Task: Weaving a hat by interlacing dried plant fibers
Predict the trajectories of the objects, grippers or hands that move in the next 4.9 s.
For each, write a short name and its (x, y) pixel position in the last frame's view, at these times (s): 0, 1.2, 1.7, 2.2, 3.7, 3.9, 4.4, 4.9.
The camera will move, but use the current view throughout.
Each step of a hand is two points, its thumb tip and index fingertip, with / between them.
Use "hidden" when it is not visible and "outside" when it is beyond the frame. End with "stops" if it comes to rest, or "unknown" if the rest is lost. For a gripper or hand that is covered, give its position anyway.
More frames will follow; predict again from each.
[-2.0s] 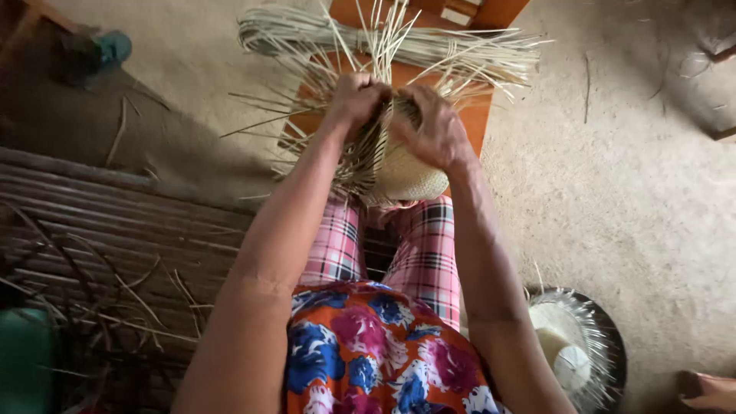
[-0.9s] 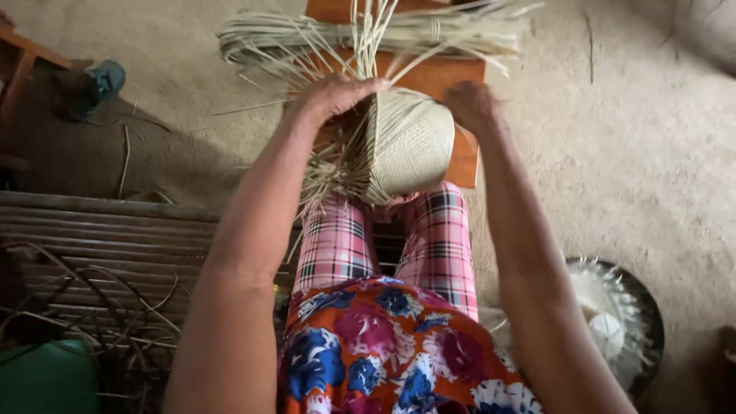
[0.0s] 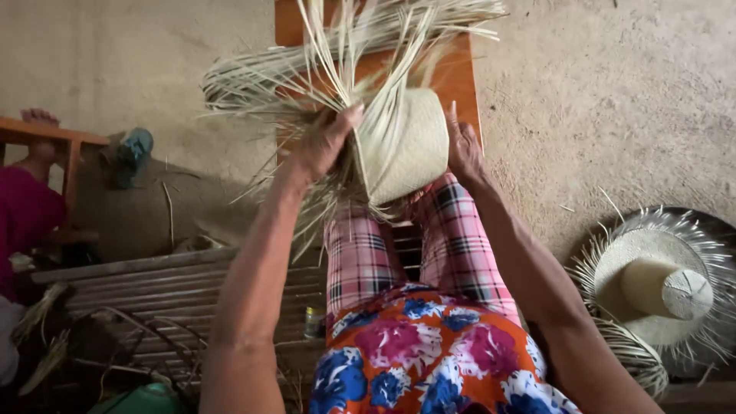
partly woven straw hat with long loose fibers: (389, 146) (366, 153) (344, 138) (352, 159) (367, 149) (371, 150) (376, 143) (378, 142)
left hand: (379, 106)/(367, 107) (368, 187)/(341, 159) (375, 177)/(354, 143) (366, 183)/(346, 169) (358, 191)/(358, 186) (362, 198)/(358, 190) (361, 197)/(354, 185) (360, 185)/(367, 177)
right hand: (454, 103)/(444, 146) (378, 208)/(383, 209) (325, 161)/(330, 131) (277, 123)/(327, 118) (371, 175)/(369, 179) (366, 179)/(382, 181) (394, 166)/(399, 169) (380, 182)/(375, 181)

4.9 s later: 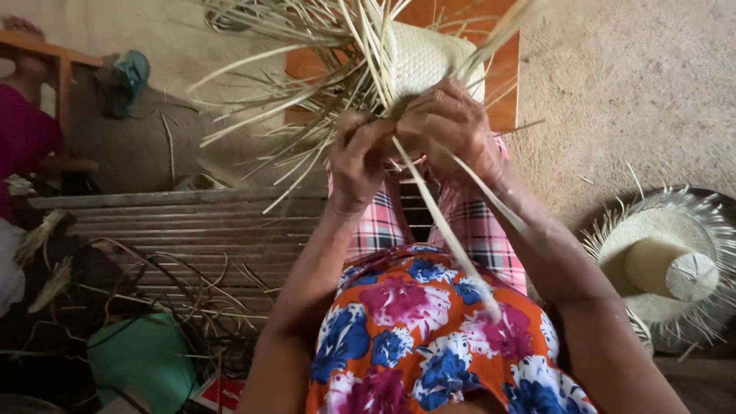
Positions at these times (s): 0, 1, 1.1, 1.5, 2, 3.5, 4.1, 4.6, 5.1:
left hand: (385, 132)/(394, 123) (389, 124)/(390, 122) (388, 126)/(391, 120) (382, 129)/(389, 121) (391, 120)/(386, 114) (389, 119)/(385, 104) (392, 110)/(392, 105) (387, 111)/(390, 105) (393, 104)/(392, 96)
right hand: (408, 130)/(402, 128) (452, 88)/(452, 95) (403, 112)/(404, 119) (404, 93)/(413, 103) (443, 60)/(439, 63) (409, 84)/(408, 91) (413, 91)/(419, 95) (405, 79)/(418, 81) (402, 87)/(405, 89)

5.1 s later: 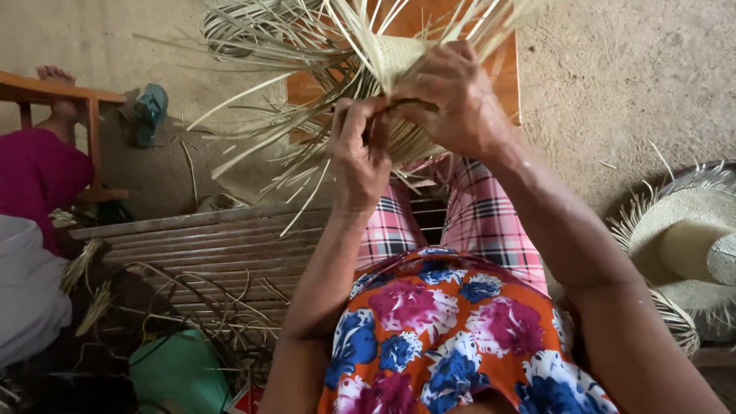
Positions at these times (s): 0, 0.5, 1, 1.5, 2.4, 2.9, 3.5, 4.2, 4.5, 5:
left hand: (385, 115)/(383, 107) (379, 119)/(384, 110) (380, 111)/(382, 104) (382, 103)/(379, 103) (380, 102)/(373, 90) (385, 110)/(379, 92) (382, 92)/(372, 85) (387, 94)/(383, 97) (381, 83)/(367, 74) (384, 91)/(370, 69)
right hand: (393, 97)/(396, 99) (398, 89)/(410, 89) (393, 98)/(395, 95) (417, 67)/(413, 67) (388, 83)/(386, 77) (396, 67)/(393, 76) (429, 36)/(437, 50) (395, 64)/(399, 63) (431, 28)/(428, 38) (388, 60)/(389, 66)

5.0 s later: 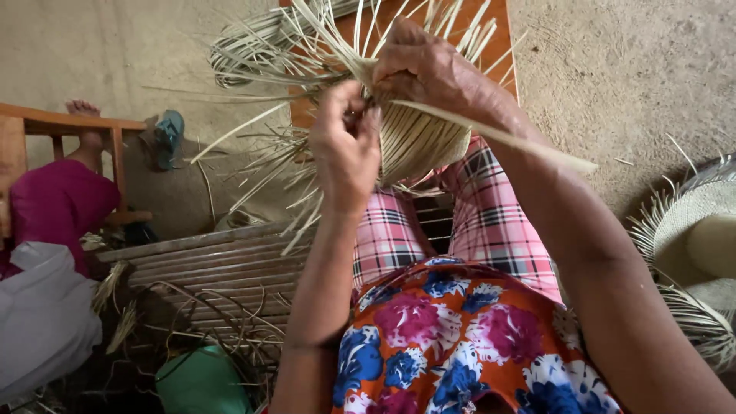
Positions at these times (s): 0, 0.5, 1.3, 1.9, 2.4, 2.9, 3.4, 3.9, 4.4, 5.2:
partly woven straw hat with long loose fibers: (405, 121) (405, 119) (405, 120) (403, 119) (398, 120) (394, 116) (389, 118) stops
left hand: (377, 107)/(362, 88) (372, 96)/(360, 85) (372, 89)/(368, 95) (374, 88)/(369, 85) (374, 90)/(369, 88) (374, 98)/(369, 91) (372, 91)/(368, 80) (371, 86)/(369, 94) (369, 81)/(364, 78) (375, 83)/(372, 81)
right hand: (380, 77)/(382, 82) (416, 36)/(409, 29) (391, 73)/(387, 66) (397, 69)/(375, 73) (388, 81)/(379, 82) (377, 80)/(368, 62) (373, 73)/(351, 66) (376, 64)/(388, 72) (381, 71)/(373, 68) (381, 68)/(377, 65)

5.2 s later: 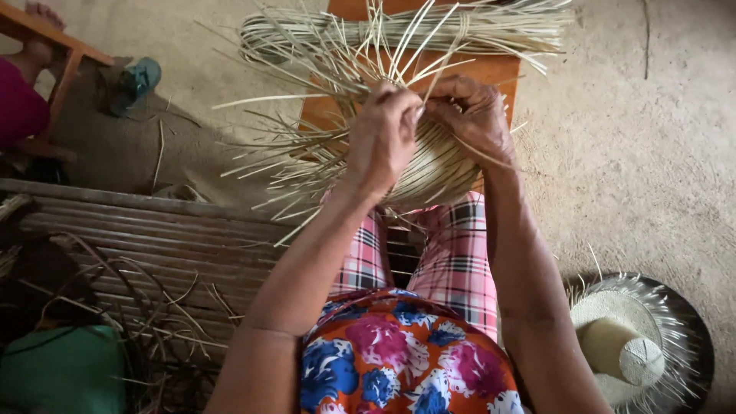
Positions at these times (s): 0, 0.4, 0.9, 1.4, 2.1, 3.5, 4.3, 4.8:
partly woven straw hat with long loose fibers: (419, 149) (421, 148) (420, 146) (422, 145) (425, 150) (420, 159) (476, 87) (498, 103)
left hand: (418, 112)/(417, 110) (411, 112)/(405, 102) (411, 100)/(407, 111) (409, 104)/(411, 104) (413, 104)/(411, 116) (418, 107)/(404, 113) (433, 137)/(421, 113) (463, 134)/(475, 74)
right hand: (427, 102)/(427, 98) (419, 103)/(413, 98) (423, 99)/(428, 101) (419, 103)/(422, 97) (426, 99)/(427, 98) (488, 138)/(487, 125) (607, 92)/(595, 21) (631, 114)/(606, 52)

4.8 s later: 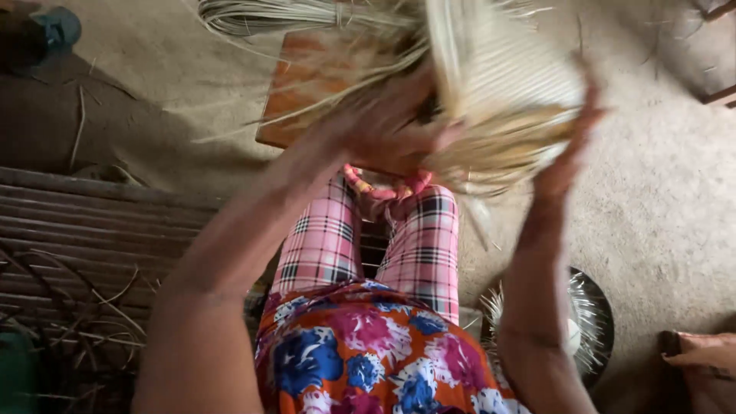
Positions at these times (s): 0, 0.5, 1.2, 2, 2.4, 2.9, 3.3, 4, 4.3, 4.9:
partly woven straw hat with long loose fibers: (489, 101) (452, 121) (394, 138) (389, 144) (394, 140) (395, 143) (390, 141) (396, 144) (394, 141) (389, 134)
left hand: (460, 129)/(471, 70) (417, 135)/(437, 138) (378, 151)/(360, 120) (371, 159)/(375, 148) (372, 153)/(372, 149) (373, 156)/(375, 154) (363, 154)/(371, 146) (364, 150)/(374, 142) (369, 150)/(374, 143) (374, 138)/(378, 126)
right hand: (604, 123)/(583, 63) (545, 146)/(530, 92) (539, 141)/(582, 128) (387, 143)/(383, 141) (422, 138)/(420, 147) (387, 158)/(384, 147) (387, 130)/(393, 131) (393, 135)/(395, 123) (403, 126)/(398, 133) (376, 133)/(383, 129)

